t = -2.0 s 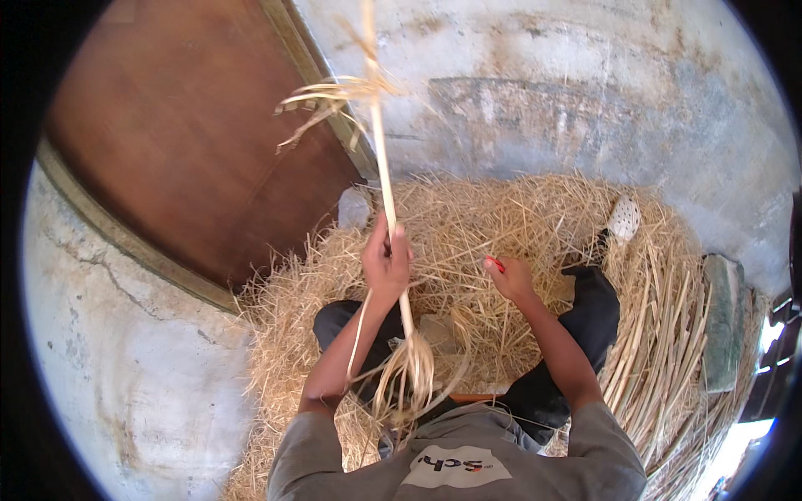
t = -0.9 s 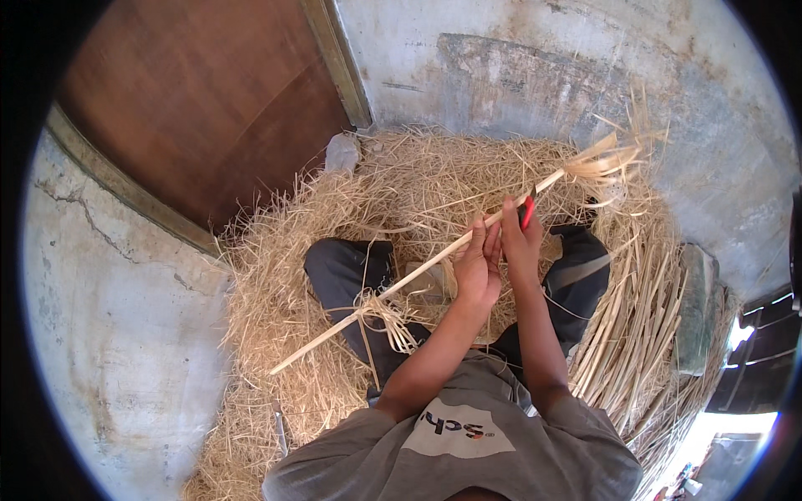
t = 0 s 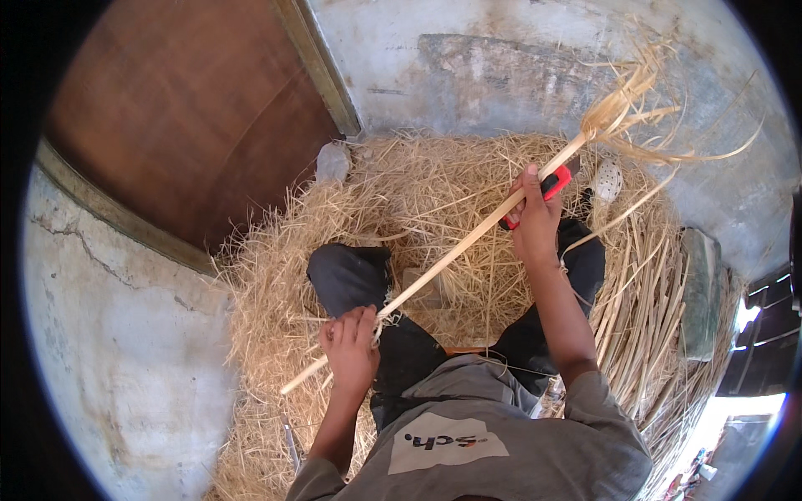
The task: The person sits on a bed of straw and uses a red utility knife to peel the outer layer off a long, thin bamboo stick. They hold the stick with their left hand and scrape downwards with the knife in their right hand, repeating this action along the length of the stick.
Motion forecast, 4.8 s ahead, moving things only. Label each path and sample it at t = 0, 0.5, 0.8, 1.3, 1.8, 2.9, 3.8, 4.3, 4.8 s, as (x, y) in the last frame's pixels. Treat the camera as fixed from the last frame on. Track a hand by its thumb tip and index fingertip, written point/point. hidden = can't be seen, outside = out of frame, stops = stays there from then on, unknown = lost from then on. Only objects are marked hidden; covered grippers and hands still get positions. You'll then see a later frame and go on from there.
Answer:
long thin bamboo stick: (469, 240) (461, 229) (463, 210) (459, 214) (456, 240) (471, 254) (463, 248) (451, 240) (454, 239)
red utility knife: (539, 197) (506, 182) (510, 159) (489, 239) (470, 265) (520, 195) (489, 221) (500, 210) (457, 288)
left hand: (372, 339)/(370, 310) (303, 471)/(346, 397) (411, 266)/(426, 262) (442, 268)/(451, 276) (445, 293)/(453, 299) (446, 312)/(456, 323) (445, 311)/(455, 325) (427, 304)/(442, 316) (431, 301)/(445, 314)
right hand: (527, 167)/(512, 189) (501, 158)/(490, 182) (506, 135)/(493, 159) (483, 232)/(493, 242) (451, 277)/(481, 266) (522, 170)/(523, 205) (475, 222)/(502, 222) (480, 205)/(503, 228) (445, 291)/(477, 275)

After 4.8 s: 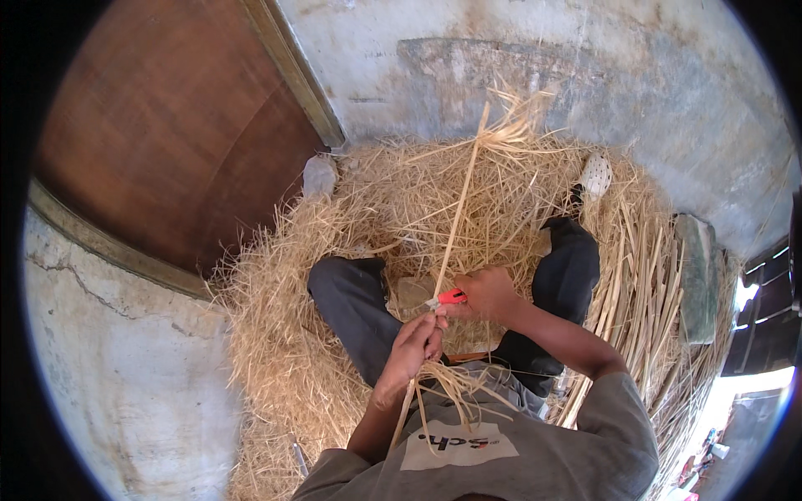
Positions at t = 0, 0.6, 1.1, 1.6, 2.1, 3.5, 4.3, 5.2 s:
long thin bamboo stick: (449, 248) (463, 269) (436, 241) (447, 244) (453, 240) (459, 226) (468, 244) (450, 231)
red utility knife: (455, 297) (503, 190) (459, 270) (461, 265) (467, 256) (467, 254) (485, 230) (474, 241)
left hand: (430, 312)/(445, 324) (447, 333)/(459, 347) (414, 309)/(435, 319) (425, 315)/(429, 325) (428, 317)/(436, 327) (438, 278)/(441, 287) (442, 310)/(451, 324) (435, 288)/(452, 304)
right hand: (443, 300)/(474, 282) (485, 193)/(510, 200) (442, 276)/(472, 271) (448, 275)/(478, 262) (451, 267)/(478, 251) (455, 263)/(472, 255) (476, 223)/(490, 231) (463, 243)/(474, 241)

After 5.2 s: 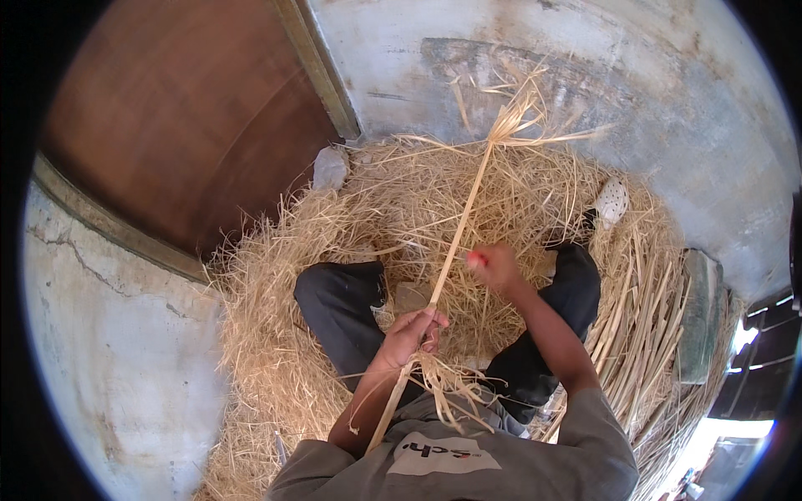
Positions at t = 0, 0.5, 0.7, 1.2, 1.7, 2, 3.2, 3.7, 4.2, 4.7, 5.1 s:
long thin bamboo stick: (454, 249) (452, 240) (451, 244) (455, 259) (456, 269) (446, 240) (469, 285) (439, 246) (444, 245) (454, 258) (472, 291)
red utility knife: (477, 259) (463, 265) (464, 261) (480, 228) (507, 194) (450, 279) (509, 200) (462, 263) (447, 275) (473, 237) (519, 201)
left hand: (430, 307)/(446, 324) (430, 292)/(445, 312) (426, 296)/(443, 314) (431, 317)/(444, 335) (425, 329)/(438, 348) (422, 294)/(436, 312) (445, 346)/(450, 366) (414, 302)/(430, 319) (422, 299)/(434, 317) (431, 316)/(442, 337) (439, 355)/(445, 374)
right hand: (466, 260)/(478, 259) (444, 281)/(472, 262) (446, 276)/(474, 259) (465, 231)/(486, 228) (495, 190)/(505, 208) (435, 290)/(455, 275) (498, 190)/(508, 195) (447, 265)/(463, 264) (436, 270)/(458, 264) (459, 237)/(475, 236) (505, 192)/(510, 194)

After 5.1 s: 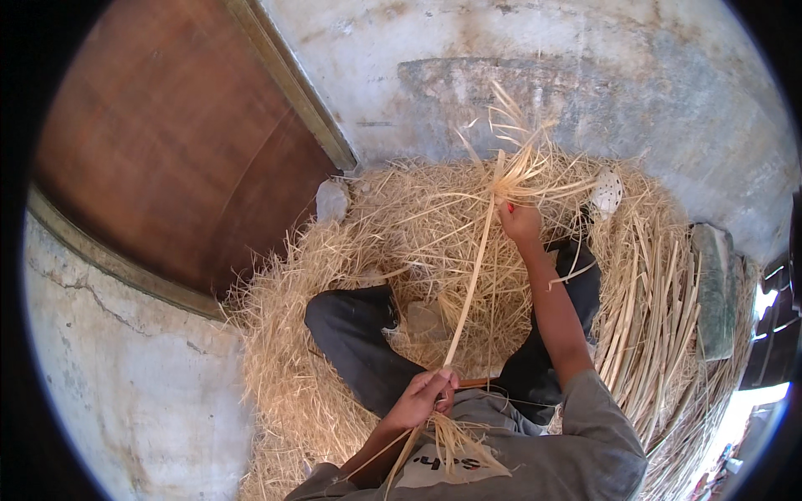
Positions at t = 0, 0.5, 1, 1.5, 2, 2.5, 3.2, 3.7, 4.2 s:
long thin bamboo stick: (469, 301) (435, 263) (443, 271) (438, 271) (448, 290) (453, 279) (436, 252) (441, 261) (445, 270)
red utility knife: (509, 208) (444, 299) (464, 248) (455, 263) (473, 239) (498, 197) (445, 293) (455, 266) (470, 241)
left hand: (443, 365)/(453, 383) (422, 318)/(434, 330) (433, 323)/(446, 329) (434, 329)/(442, 331) (438, 350)/(446, 347) (436, 342)/(448, 345) (422, 310)/(437, 316) (431, 321)/(447, 330) (430, 324)/(445, 332)
right hand: (493, 202)/(500, 202) (431, 310)/(455, 296) (440, 264)/(464, 263) (438, 272)/(464, 266) (458, 241)/(475, 239) (484, 197)/(502, 220) (432, 298)/(456, 283) (442, 270)/(465, 262) (446, 256)/(464, 253)

